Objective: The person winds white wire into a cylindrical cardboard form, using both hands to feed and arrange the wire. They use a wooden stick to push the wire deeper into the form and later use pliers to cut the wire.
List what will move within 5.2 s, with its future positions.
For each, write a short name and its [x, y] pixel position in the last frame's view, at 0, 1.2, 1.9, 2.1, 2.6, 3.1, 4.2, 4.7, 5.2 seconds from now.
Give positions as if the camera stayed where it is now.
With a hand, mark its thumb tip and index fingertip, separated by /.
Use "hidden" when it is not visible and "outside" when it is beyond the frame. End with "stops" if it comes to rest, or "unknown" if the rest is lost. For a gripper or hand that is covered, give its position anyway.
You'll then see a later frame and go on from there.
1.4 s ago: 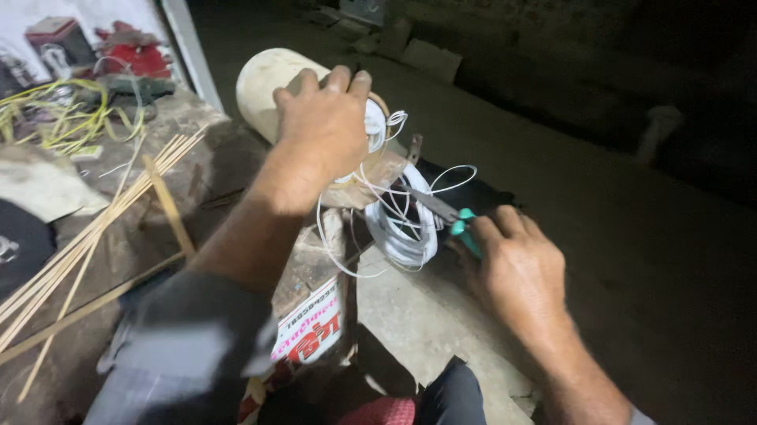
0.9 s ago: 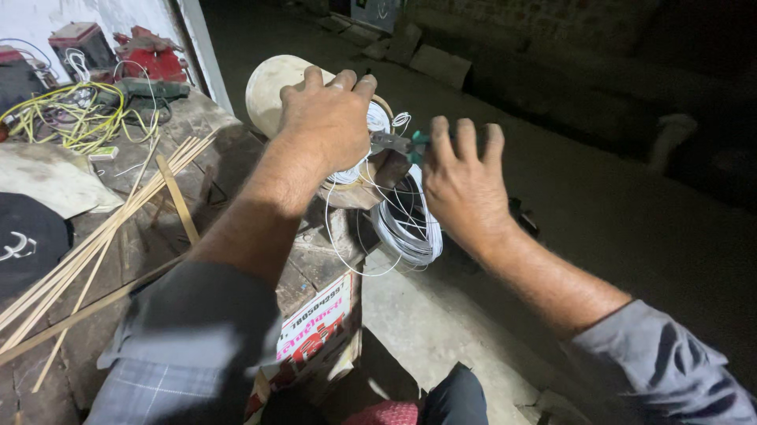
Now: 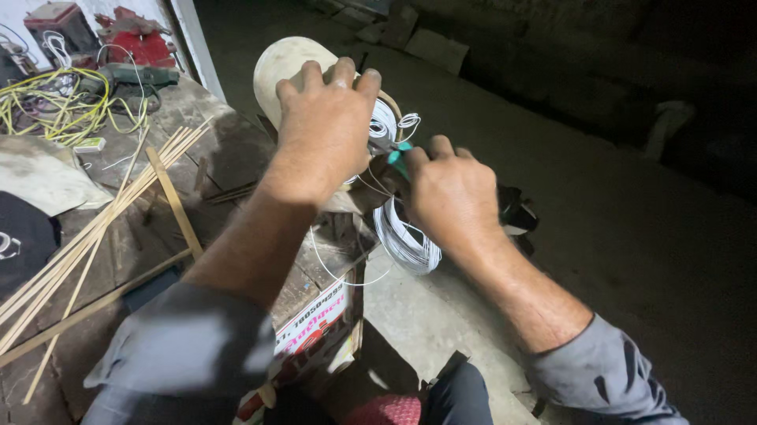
pliers with teal handles: [396, 153] [325, 289] [409, 180] [396, 193] [402, 189] [375, 176] [395, 178] stops
cream cylindrical form with white wire windings: [319, 94] [332, 106] [329, 105] [321, 100] [308, 100] [315, 97] stops
left hand: [356, 153]/[368, 79] [356, 131]/[378, 61] [354, 126]/[366, 64] [358, 135]/[365, 82] [374, 102]/[382, 72] [361, 138]/[374, 78] [385, 145]/[376, 86] [387, 145]/[382, 84] [372, 142]/[381, 81]
right hand: [397, 181]/[419, 170] [322, 303]/[325, 319] [419, 209]/[435, 191] [414, 216]/[427, 203] [420, 214]/[426, 197] [396, 208]/[408, 201] [402, 202]/[418, 184] [413, 207]/[411, 180] [420, 208]/[428, 201]

